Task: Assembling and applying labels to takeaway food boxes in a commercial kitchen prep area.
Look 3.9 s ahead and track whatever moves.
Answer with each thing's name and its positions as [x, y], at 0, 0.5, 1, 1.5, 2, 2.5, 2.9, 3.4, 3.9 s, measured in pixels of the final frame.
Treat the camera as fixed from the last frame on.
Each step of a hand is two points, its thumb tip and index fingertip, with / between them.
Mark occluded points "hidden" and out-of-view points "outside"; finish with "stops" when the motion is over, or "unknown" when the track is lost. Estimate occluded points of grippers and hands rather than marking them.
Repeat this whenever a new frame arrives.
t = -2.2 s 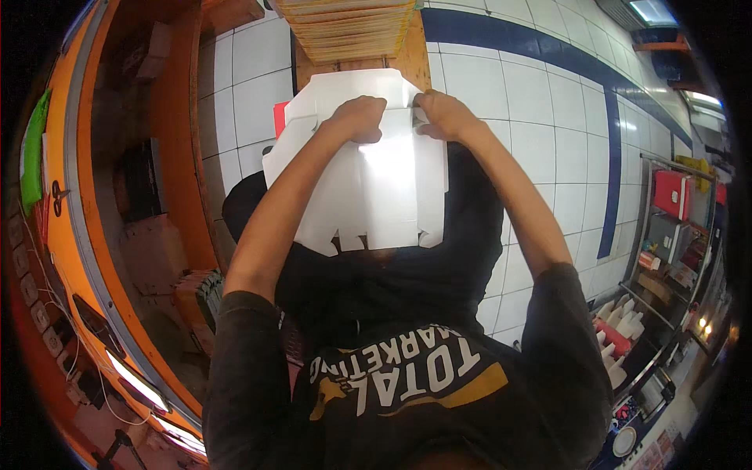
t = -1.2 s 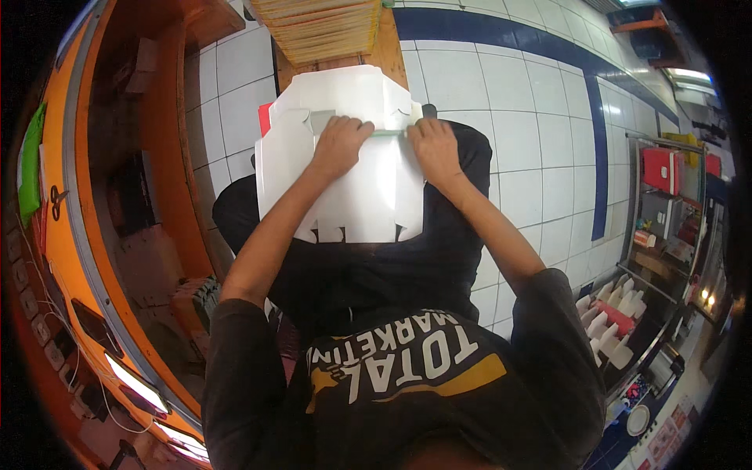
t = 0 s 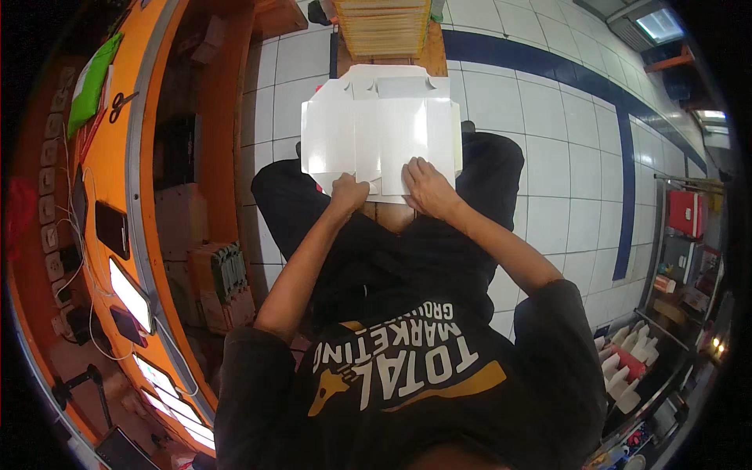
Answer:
left hand: [364, 185]/[352, 181] [371, 181]/[362, 183] [368, 179]/[369, 184] [376, 196]/[373, 174] [375, 189]/[376, 175] [374, 165]/[373, 160] [374, 165]/[369, 162] [374, 164]/[371, 162] [350, 143]/[351, 144]
right hand: [407, 196]/[409, 167] [407, 195]/[408, 166] [410, 190]/[407, 174] [407, 167]/[408, 165] [409, 159]/[405, 154] [426, 178]/[424, 158] [453, 182]/[441, 162] [442, 162]/[448, 155] [428, 185]/[428, 181]

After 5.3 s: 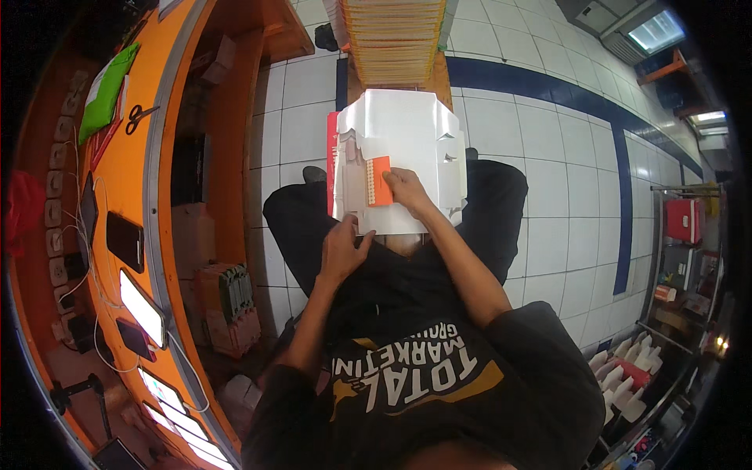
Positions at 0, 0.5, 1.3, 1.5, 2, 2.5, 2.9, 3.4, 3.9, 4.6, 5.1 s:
white takeaway box with colourful print: [399, 161] [402, 156] [397, 150] [400, 159] [414, 175] [412, 184] [410, 186] [415, 183] [421, 160] outside outside
left hand: [369, 233]/[355, 225] [370, 213]/[370, 211] [357, 190]/[353, 191] [350, 180]/[346, 169] [369, 175]/[380, 160] [391, 223]/[391, 215] [398, 226]/[394, 224] [398, 222]/[391, 223] [422, 201]/[413, 199] outside [385, 0]/outside
right hand: [384, 174]/[383, 188] [371, 190]/[370, 198] [358, 190]/[357, 174] [355, 189]/[349, 178] [450, 225]/[452, 224] [429, 226]/[435, 229] [423, 232]/[425, 233] [445, 225]/[451, 220] [437, 207]/[434, 187] outside outside/[437, 4]

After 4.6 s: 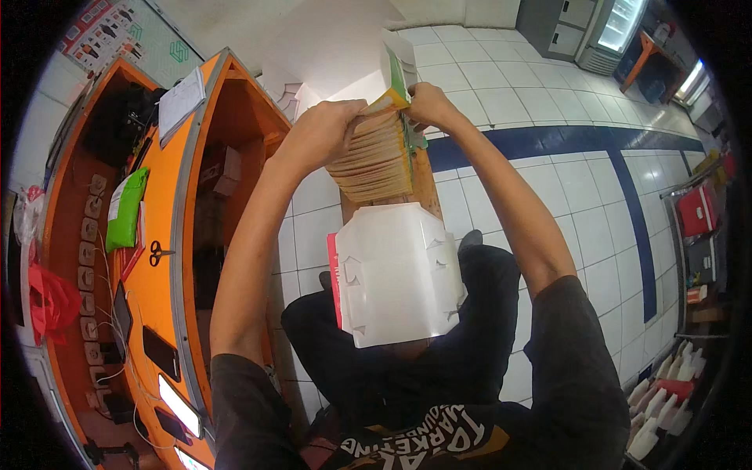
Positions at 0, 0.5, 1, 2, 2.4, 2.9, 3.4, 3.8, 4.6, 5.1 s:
white takeaway box with colourful print: [347, 73] [345, 89] [348, 90] [349, 98] [350, 94] [354, 97] hidden hidden [346, 84] [346, 84]
left hand: [355, 119]/[361, 108] [347, 130]/[354, 124] [346, 134]/[353, 126] [305, 102]/[298, 109] [374, 120]/[351, 122] [337, 109]/[336, 106] [317, 258]/[317, 250] [357, 340]/[344, 332] [337, 295]/[343, 305] [354, 302]/[352, 306]
right hand: [395, 103]/[409, 98] [399, 106]/[402, 111] [394, 87]/[400, 92] [400, 90]/[403, 97] [394, 82]/[398, 95] [399, 73]/[409, 88] [348, 302]/[376, 287] [378, 293]/[385, 295] [362, 315]/[362, 311] [360, 313]/[357, 309]

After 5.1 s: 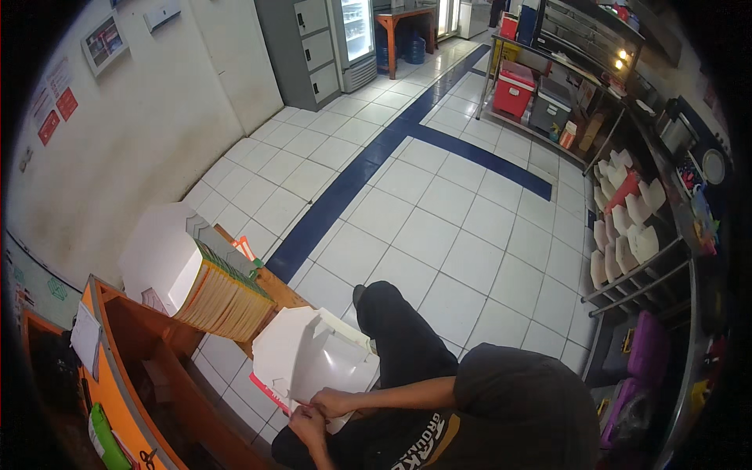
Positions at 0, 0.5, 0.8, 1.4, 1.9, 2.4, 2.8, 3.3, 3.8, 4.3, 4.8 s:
white takeaway box with colourful print: [313, 364] [303, 372] [320, 361] [326, 371] [323, 372] [326, 367] [328, 366] [328, 366] [330, 372] [317, 389] [346, 387]
left hand: [306, 407]/[309, 411] [271, 401]/[270, 385] [309, 403]/[306, 388] [336, 406]/[332, 402] [342, 406]/[341, 408] [347, 407]/[341, 407] [345, 405]/[341, 407] [350, 404]/[346, 405] [346, 406]/[344, 411] [354, 403]/[351, 408] [389, 398]/[376, 398]
right hand: [319, 411]/[315, 411] [353, 391]/[327, 385] [366, 370]/[363, 366] [357, 396]/[358, 392] [359, 394]/[357, 393] [355, 393]/[359, 387] [364, 391]/[363, 388] [365, 392]/[362, 389] [377, 372]/[375, 369] [299, 357]/[278, 339] [199, 279]/[202, 271]

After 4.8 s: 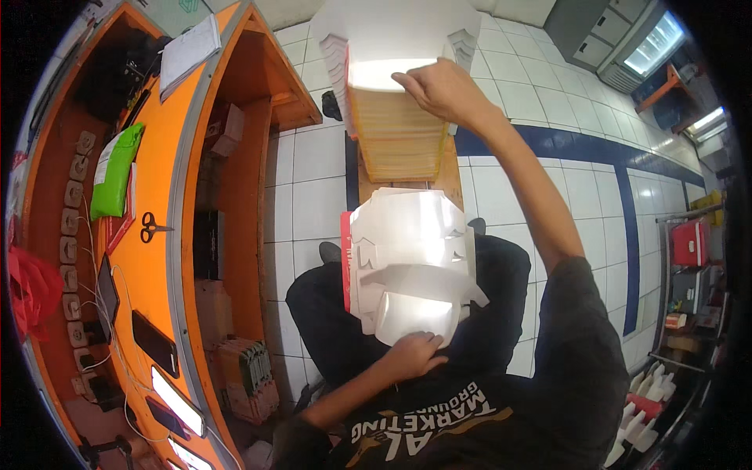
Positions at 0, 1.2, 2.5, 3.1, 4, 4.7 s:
white takeaway box with colourful print: [417, 308] [365, 159] [414, 68] [398, 91] [391, 102] [391, 102]
white takeaway box with colourful print: [409, 241] [409, 241] [409, 241] [409, 241] [409, 261] [408, 261]
left hand: [440, 354]/[430, 344] [369, 254]/[392, 236] [379, 85]/[361, 86] [341, 89]/[335, 88] [345, 74]/[329, 80] [382, 336]/[367, 327]
right hand: [407, 94]/[416, 90] [449, 85]/[451, 87] [454, 60]/[449, 81] [448, 79]/[445, 79] [361, 291]/[389, 278] [392, 275]/[396, 282]

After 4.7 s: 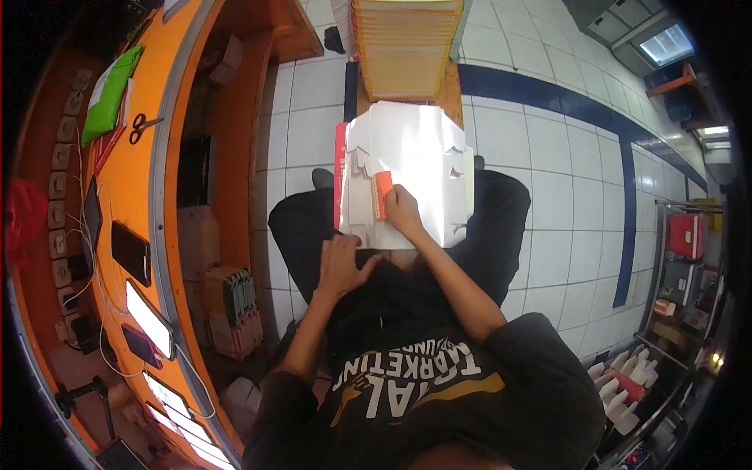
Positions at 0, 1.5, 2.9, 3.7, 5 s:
white takeaway box with colourful print: [396, 3] [396, 3] [394, 16] [400, 27] [403, 22]
stack of nested takeaway boxes: [405, 49] [385, 61] [393, 62] [399, 68] [400, 60]
left hand: [372, 252]/[357, 242] [319, 79]/[317, 83] [347, 25]/[358, 33] [350, 26]/[358, 36] [362, 149]/[351, 148]
right hand: [387, 190]/[390, 199] [376, 41]/[393, 46] [449, 15]/[443, 27] [458, 24]/[454, 32] [381, 210]/[382, 219]

